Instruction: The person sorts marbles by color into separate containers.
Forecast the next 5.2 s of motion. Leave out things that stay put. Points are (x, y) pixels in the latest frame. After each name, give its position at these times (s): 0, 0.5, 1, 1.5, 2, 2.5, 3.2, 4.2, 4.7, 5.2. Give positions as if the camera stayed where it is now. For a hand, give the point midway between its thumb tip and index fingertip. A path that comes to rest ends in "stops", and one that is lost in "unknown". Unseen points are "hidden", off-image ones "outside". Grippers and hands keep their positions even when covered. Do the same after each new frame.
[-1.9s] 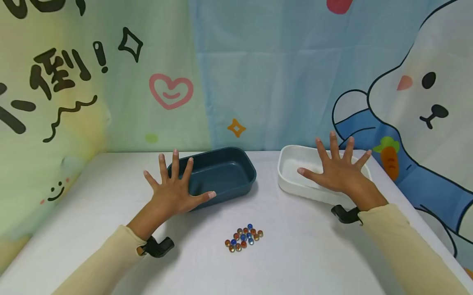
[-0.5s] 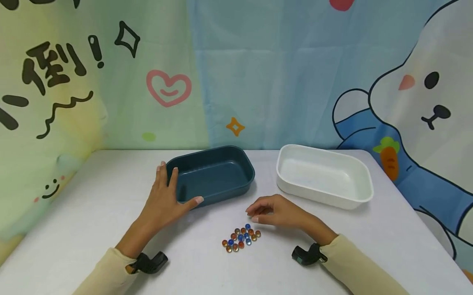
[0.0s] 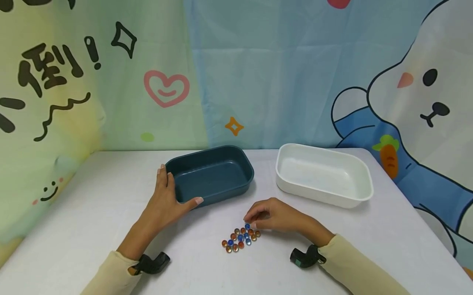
dark teal plastic tray: (210, 175) (210, 175) (209, 175) (209, 175) (211, 176) (211, 177) (213, 178) (214, 180) (217, 181) (220, 183)
blue glass marble: (248, 226) (247, 227) (246, 227) (249, 222) (251, 220) (251, 220) (252, 220) (258, 200) (252, 185) (242, 168)
right hand: (253, 221) (251, 222) (251, 223) (254, 218) (255, 216) (256, 217) (256, 216) (262, 196) (255, 181) (246, 165)

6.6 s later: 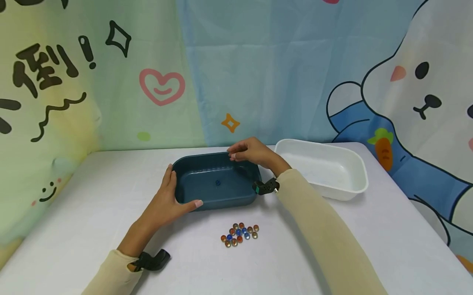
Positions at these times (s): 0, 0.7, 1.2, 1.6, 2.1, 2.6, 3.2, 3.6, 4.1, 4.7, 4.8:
right hand: (236, 154) (237, 152) (234, 154) (228, 170) (232, 208) (245, 220) (247, 221) (247, 225) (250, 232) stops

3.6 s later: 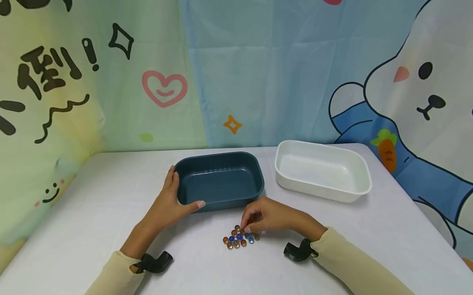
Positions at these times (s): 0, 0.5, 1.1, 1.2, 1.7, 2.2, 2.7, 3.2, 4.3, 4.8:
blue glass marble: (247, 235) (247, 234) (246, 233) (246, 233) (245, 233) (244, 231) (243, 229) (241, 220) (237, 177) (238, 156)
right hand: (249, 227) (252, 233) (251, 232) (251, 233) (250, 231) (250, 229) (249, 228) (247, 217) (243, 177) (244, 156)

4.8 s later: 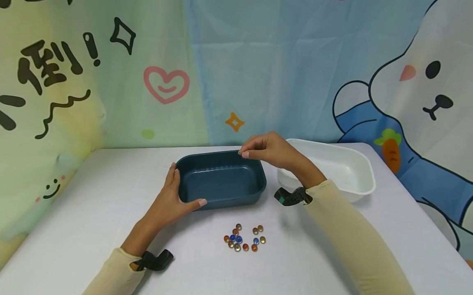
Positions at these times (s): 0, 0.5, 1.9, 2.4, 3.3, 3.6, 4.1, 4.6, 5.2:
blue glass marble: (242, 155) (237, 148) (211, 183) stops
right hand: (247, 155) (242, 148) (240, 148) (238, 150) (241, 153) (243, 153) (238, 161) (236, 179) (238, 213)

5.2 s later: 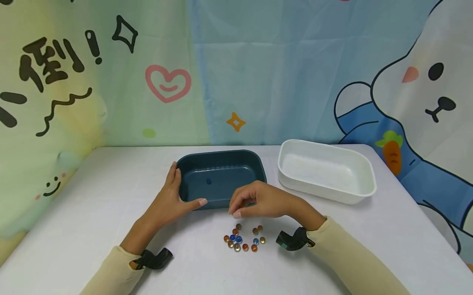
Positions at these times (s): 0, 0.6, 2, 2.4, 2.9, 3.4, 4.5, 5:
right hand: (239, 213) (244, 230) (241, 236) (241, 237) (242, 238) (243, 236) (243, 234) (245, 229)

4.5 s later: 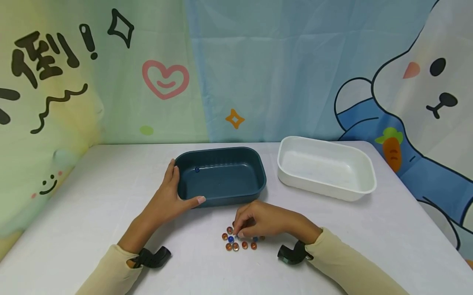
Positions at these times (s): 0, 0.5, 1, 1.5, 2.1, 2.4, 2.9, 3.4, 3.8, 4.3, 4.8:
blue glass marble: (237, 235) (239, 230) (242, 219) (246, 196) (242, 174) (242, 168) (241, 157) (238, 152) (237, 149) (216, 169) (216, 169)
right hand: (243, 232) (245, 228) (248, 216) (251, 194) (248, 173) (248, 167) (248, 155) (244, 151) stops

